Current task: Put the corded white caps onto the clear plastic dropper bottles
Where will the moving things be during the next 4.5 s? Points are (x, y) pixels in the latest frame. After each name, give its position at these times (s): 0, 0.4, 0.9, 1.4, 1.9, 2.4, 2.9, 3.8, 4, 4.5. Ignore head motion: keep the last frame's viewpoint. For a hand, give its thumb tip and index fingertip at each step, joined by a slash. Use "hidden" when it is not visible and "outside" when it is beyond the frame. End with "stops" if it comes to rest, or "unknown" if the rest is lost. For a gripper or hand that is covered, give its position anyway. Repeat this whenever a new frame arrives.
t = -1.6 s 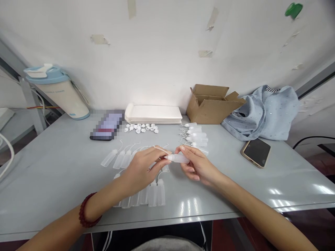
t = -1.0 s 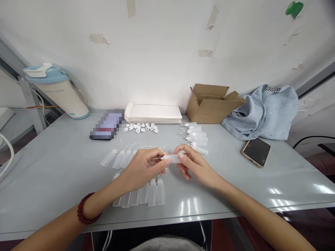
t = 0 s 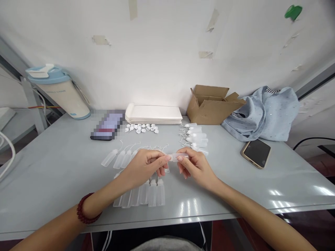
clear plastic dropper bottle: (178, 157) (176, 159) (177, 159) (177, 160) (175, 160) (177, 161) (186, 143) (202, 153) (202, 154) (202, 156)
small white cap: (169, 158) (169, 159) (168, 159) (170, 161) (169, 161) (170, 162) (179, 143) (194, 149) stops
small white cap: hidden hidden hidden hidden hidden hidden hidden (157, 128) (155, 129) (155, 145)
left hand: (170, 157)/(168, 171) (167, 164)/(169, 163) (169, 161)/(162, 174) (168, 165)/(170, 165) (170, 164)/(165, 168) (167, 166)/(168, 165) (159, 146)/(162, 141) (157, 132)/(159, 135) (155, 134)/(157, 133) (157, 147)/(156, 145)
right hand: (177, 156)/(175, 161) (177, 153)/(179, 167) (176, 158)/(175, 163) (176, 153)/(187, 166) (176, 156)/(174, 165) (175, 154)/(182, 168) (186, 141)/(186, 149) (199, 144)/(198, 141) (188, 147)/(187, 144) (170, 164)/(162, 164)

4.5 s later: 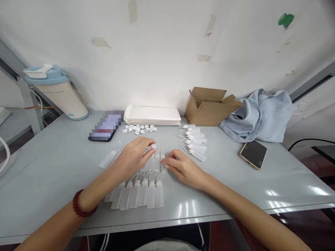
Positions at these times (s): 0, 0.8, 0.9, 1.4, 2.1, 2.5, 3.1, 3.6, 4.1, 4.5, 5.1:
clear plastic dropper bottle: (164, 165) (170, 160) (172, 160) (176, 157) (170, 161) (171, 162) (174, 162) (174, 163) (174, 164) (176, 164) (178, 167)
small white cap: (153, 146) (156, 151) (157, 151) (158, 154) (163, 153) (164, 158) (168, 162) (167, 161) (167, 163) stops
left hand: (156, 148)/(155, 146) (158, 152)/(158, 150) (158, 152)/(159, 151) (162, 157)/(163, 155) (164, 154)/(165, 154) (165, 158)/(166, 162) (164, 163)/(167, 166) (168, 164)/(169, 167) (170, 163)/(170, 170) (170, 167)/(172, 162) (169, 169)/(169, 167)
right hand: (168, 165)/(161, 165) (169, 164)/(167, 162) (168, 167)/(168, 161) (175, 158)/(173, 159) (171, 166)/(167, 158) (173, 164)/(167, 159) (175, 159)/(174, 159) stops

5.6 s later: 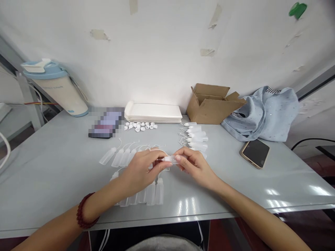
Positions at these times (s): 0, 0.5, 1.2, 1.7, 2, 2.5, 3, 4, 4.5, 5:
clear plastic dropper bottle: (175, 160) (178, 157) (175, 163) (176, 161) (175, 164) (174, 161) (196, 136) (198, 136) stops
small white cap: (167, 160) (170, 159) (169, 165) (169, 163) (169, 166) (169, 164) (186, 136) (191, 135) stops
small white cap: hidden hidden hidden hidden hidden hidden hidden (136, 135) (142, 135) (153, 143)
left hand: (170, 159)/(165, 165) (170, 159)/(165, 172) (171, 167)/(167, 172) (171, 163)/(160, 181) (171, 171)/(162, 175) (169, 167)/(165, 169) (134, 133)/(138, 132) (135, 135)/(140, 135) (143, 137)/(144, 135) (153, 144)/(155, 142)
right hand: (174, 157)/(174, 162) (176, 158)/(173, 158) (175, 155)/(179, 167) (176, 158)/(171, 161) (175, 156)/(175, 166) (175, 152)/(182, 164) (194, 136)/(192, 135) (201, 138)/(197, 137) (165, 184)/(166, 185) (162, 184)/(172, 189)

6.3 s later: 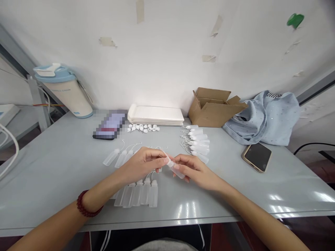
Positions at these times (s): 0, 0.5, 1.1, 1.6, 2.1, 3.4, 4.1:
clear plastic dropper bottle: (177, 170) (177, 164) (178, 164) (179, 164) (176, 161) stops
left hand: (169, 158)/(169, 170) (170, 160)/(170, 163) (170, 161)/(168, 168) (169, 162)/(172, 163) (171, 159)/(169, 165) (168, 165)/(168, 168) (170, 160)/(165, 172)
right hand: (173, 165)/(172, 172) (175, 158)/(168, 166) (177, 157)/(171, 164) (177, 155)/(174, 160) (175, 159)/(177, 160) (177, 156)/(175, 165) (176, 162)/(171, 161)

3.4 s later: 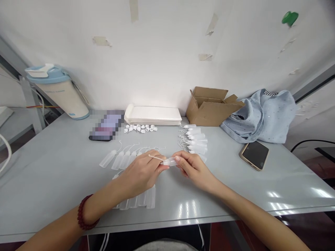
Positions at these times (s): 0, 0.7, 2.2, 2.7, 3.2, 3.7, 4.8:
clear plastic dropper bottle: (173, 162) (175, 161) (174, 166) (199, 133) (202, 138) (199, 135) (199, 135)
small white cap: (166, 162) (166, 161) (168, 167) (190, 131) (192, 134) hidden hidden
small white cap: hidden hidden hidden hidden (130, 129) (131, 134) (148, 145)
left hand: (165, 165)/(166, 168) (167, 161)/(163, 173) (169, 171)/(157, 181) (134, 134)/(136, 133) (129, 134)/(132, 132) (129, 136)/(133, 136) (149, 143)/(151, 141)
right hand: (175, 156)/(173, 165) (173, 163)/(169, 161) (174, 159)/(173, 173) (195, 134)/(194, 131) (199, 136)/(198, 135) (176, 158)/(170, 154) (161, 175)/(158, 170)

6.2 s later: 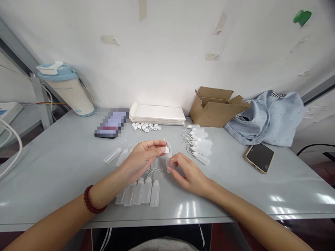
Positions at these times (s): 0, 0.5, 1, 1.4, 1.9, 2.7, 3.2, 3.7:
clear plastic dropper bottle: (170, 162) (170, 164) (171, 162) (174, 159) (175, 160) (176, 161) (178, 161) (176, 164)
small white cap: (166, 150) (169, 155) (167, 154) (168, 157) (168, 159) (168, 160) (171, 161) (170, 164)
left hand: (166, 148)/(167, 145) (168, 152)/(169, 149) (169, 152)/(168, 150) (169, 155)/(167, 159) (169, 162)/(172, 163) (173, 161)/(171, 166) (170, 165)/(172, 165) (175, 162)/(166, 178)
right hand: (171, 169)/(171, 170) (171, 171)/(172, 172) (175, 167)/(177, 168) (179, 161)/(178, 161) (180, 156)/(180, 159) (179, 155)/(180, 159) (179, 154)/(180, 157) (177, 159)/(177, 160)

